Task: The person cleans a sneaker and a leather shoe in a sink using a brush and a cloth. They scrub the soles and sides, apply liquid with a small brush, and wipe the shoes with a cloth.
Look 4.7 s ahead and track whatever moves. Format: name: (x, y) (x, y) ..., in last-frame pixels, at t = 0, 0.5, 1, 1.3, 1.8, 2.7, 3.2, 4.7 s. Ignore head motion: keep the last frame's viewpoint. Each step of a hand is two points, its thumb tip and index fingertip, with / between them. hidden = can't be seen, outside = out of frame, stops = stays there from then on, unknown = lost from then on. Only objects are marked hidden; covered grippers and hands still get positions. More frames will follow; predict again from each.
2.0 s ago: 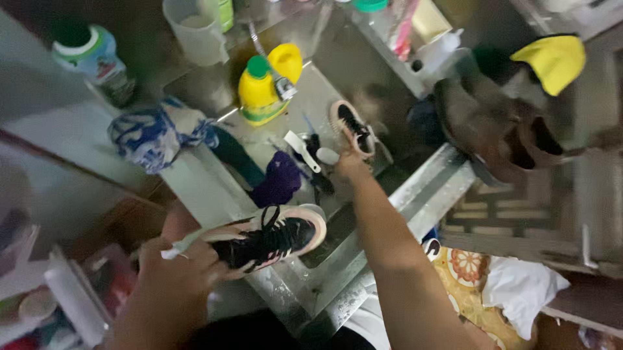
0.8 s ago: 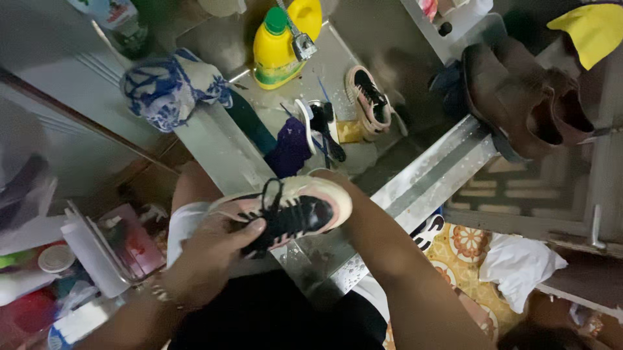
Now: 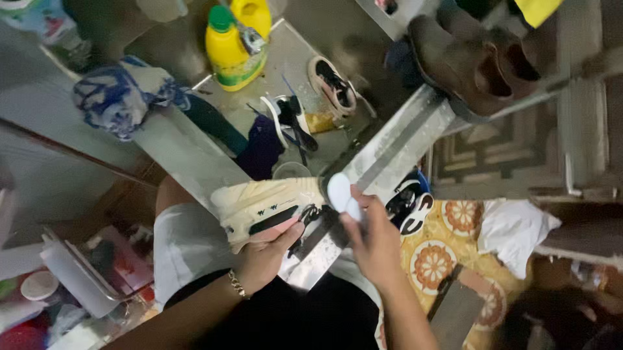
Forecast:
pink, black and cream sneaker: (271, 211) (279, 213) (278, 217) (285, 213) (285, 212) (284, 210) (289, 204) (282, 208)
white scrubbing brush: (344, 197) (328, 203) (323, 207) (300, 227) (314, 211) (348, 210) (308, 235) (308, 209)
left hand: (299, 229)/(301, 219) (305, 247)/(312, 226) (309, 250)/(318, 228) (312, 252)/(320, 234) (314, 255)/(319, 231) (281, 246)/(297, 209) (242, 193)/(298, 190) (228, 197)/(268, 192)
right hand: (346, 215)/(359, 188) (322, 228)/(335, 210) (328, 214)/(337, 189) (316, 234)/(319, 210) (313, 238)/(321, 211) (332, 231)/(345, 215) (316, 244)/(328, 220) (309, 227)/(323, 207)

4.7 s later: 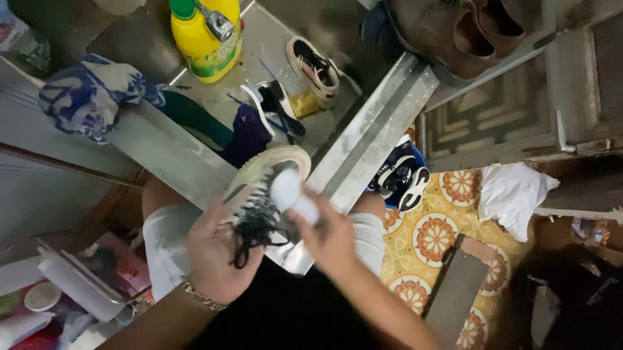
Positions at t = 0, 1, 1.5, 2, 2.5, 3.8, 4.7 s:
pink, black and cream sneaker: (263, 199) (269, 194) (245, 186) (221, 186) (215, 188) (291, 194) (290, 195)
white scrubbing brush: (292, 196) (291, 198) (308, 150) (295, 148) (283, 146) (284, 207) (287, 225)
left hand: (203, 197)/(247, 186) (216, 194)/(273, 197) (213, 197)/(234, 190) (227, 220)/(217, 227) (229, 231)/(205, 229) (291, 237)/(289, 201) (293, 243)/(279, 194)
right hand: (296, 214)/(307, 192) (302, 221)/(310, 194) (310, 175)/(320, 147) (276, 170)/(275, 165) (305, 167)/(293, 142) (292, 216)/(299, 192) (304, 229)/(307, 210)

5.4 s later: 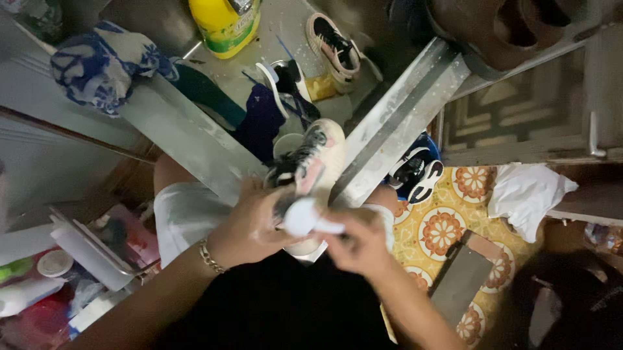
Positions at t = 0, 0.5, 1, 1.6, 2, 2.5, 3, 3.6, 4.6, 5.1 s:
pink, black and cream sneaker: (308, 180) (307, 173) (304, 173) (303, 167) (305, 162) (307, 158) (305, 167) (304, 166) (187, 161) (277, 202)
white scrubbing brush: (310, 219) (307, 214) (339, 188) (333, 209) (316, 233) (327, 227) (346, 212) (354, 188) (348, 173) (345, 164)
left hand: (311, 236)/(309, 190) (314, 227)/(310, 197) (320, 233)/(312, 204) (308, 229)/(316, 212) (303, 221)/(321, 200) (310, 226)/(324, 201) (303, 224)/(317, 208) (296, 223)/(312, 205) (251, 182)/(257, 158) (316, 192)/(303, 169)
right hand: (321, 226)/(324, 202) (325, 216)/(333, 203) (338, 208)/(342, 189) (343, 219)/(346, 203) (330, 243)/(334, 225) (336, 235)/(341, 216) (343, 223)/(350, 205) (351, 206)/(360, 188) (299, 164)/(302, 151) (343, 184)/(349, 168)

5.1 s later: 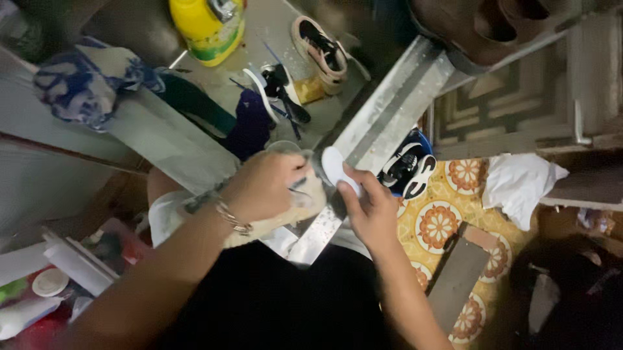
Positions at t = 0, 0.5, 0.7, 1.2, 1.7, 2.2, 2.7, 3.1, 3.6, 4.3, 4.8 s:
pink, black and cream sneaker: (273, 212) (265, 219) (264, 221) (264, 221) (261, 221) (254, 220) (253, 220) (257, 221) (251, 198) (259, 183) (249, 180)
white scrubbing brush: (338, 170) (313, 185) (301, 188) (327, 165) (330, 168) (305, 200) (303, 202) (326, 189) (358, 176) (302, 173) (299, 175)
left hand: (310, 200)/(296, 178) (302, 213)/(293, 180) (306, 212)/(298, 181) (305, 219)/(289, 180) (308, 218)/(295, 181) (311, 217)/(306, 174) (313, 215)/(303, 183) (314, 223)/(304, 193) (290, 228)/(298, 209) (274, 237)/(274, 225) (274, 227)/(275, 218)
right hand: (337, 189)/(342, 173) (315, 199)/(323, 181) (318, 199)/(324, 175) (322, 183)/(330, 170) (323, 188)/(329, 172) (313, 212)/(317, 195) (315, 209)/(324, 188) (322, 206)/(329, 188) (358, 196)/(362, 185) (290, 215)/(293, 175) (284, 223)/(286, 184)

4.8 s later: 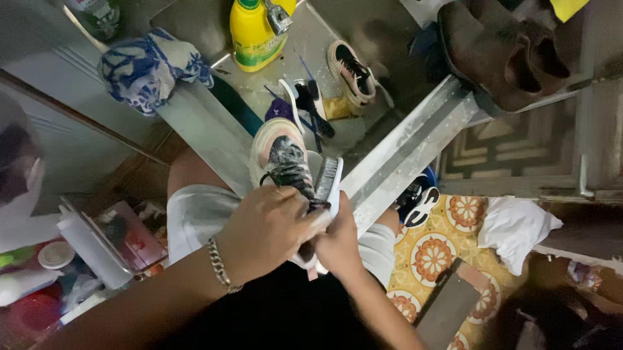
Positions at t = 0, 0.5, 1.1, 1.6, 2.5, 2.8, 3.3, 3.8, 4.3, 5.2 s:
pink, black and cream sneaker: (287, 180) (294, 139) (261, 93) (293, 87) (361, 151) (362, 149) (365, 152) (370, 149) (374, 146) (382, 153)
white scrubbing brush: (330, 185) (347, 134) (346, 137) (346, 140) (380, 186) (384, 184) (371, 196) (373, 198) (365, 202) (369, 209)
left hand: (308, 227)/(311, 218) (267, 153)/(290, 149) (228, 105)/(252, 94) (272, 98)/(292, 95) (361, 140)/(360, 148) (363, 139)/(363, 148) (362, 141)/(360, 149) (363, 147)/(364, 144) (368, 153)/(364, 148) (367, 163)/(366, 148)
right hand: (307, 227)/(317, 190) (321, 181)/(334, 140) (273, 156)/(274, 131) (363, 160)/(352, 131) (380, 193)/(385, 179) (382, 189)/(388, 175) (375, 207)/(378, 195) (373, 206)/(380, 194) (373, 200)/(363, 205) (367, 216)/(369, 209)

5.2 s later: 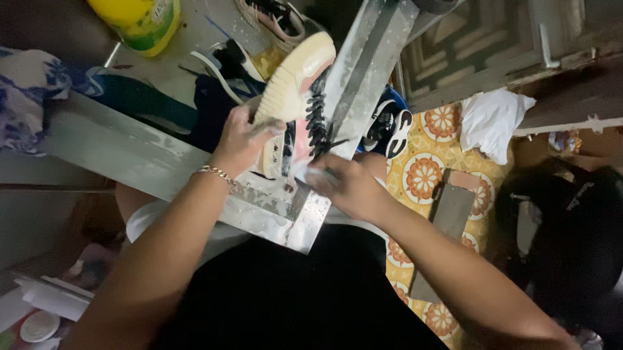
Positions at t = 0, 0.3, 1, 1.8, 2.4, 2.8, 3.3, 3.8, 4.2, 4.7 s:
pink, black and cream sneaker: (300, 107) (304, 110) (304, 117) (300, 117) (302, 112) (287, 104) (125, 67) (149, 70) (162, 66) (155, 56)
white scrubbing brush: (311, 174) (307, 179) (302, 186) (298, 176) (315, 188) (315, 170) hidden hidden hidden hidden
translucent measuring jug: outside outside outside outside outside outside outside outside outside (268, 28)
left hand: (285, 126)/(282, 107) (289, 128)/(285, 108) (290, 126)/(288, 107) (288, 115)/(290, 115) (291, 116)/(289, 111) (271, 105)/(273, 102) (70, 70)/(154, 62) (101, 61)/(158, 54) (114, 65)/(160, 52) (105, 68)/(139, 43)
right hand: (310, 182)/(312, 173) (312, 184)/(310, 179) (296, 200)/(299, 184) (302, 189)/(306, 175) (314, 171)/(305, 182) (325, 188)/(324, 160) (275, 140)/(281, 133) outside outside (259, 80)/(245, 15)

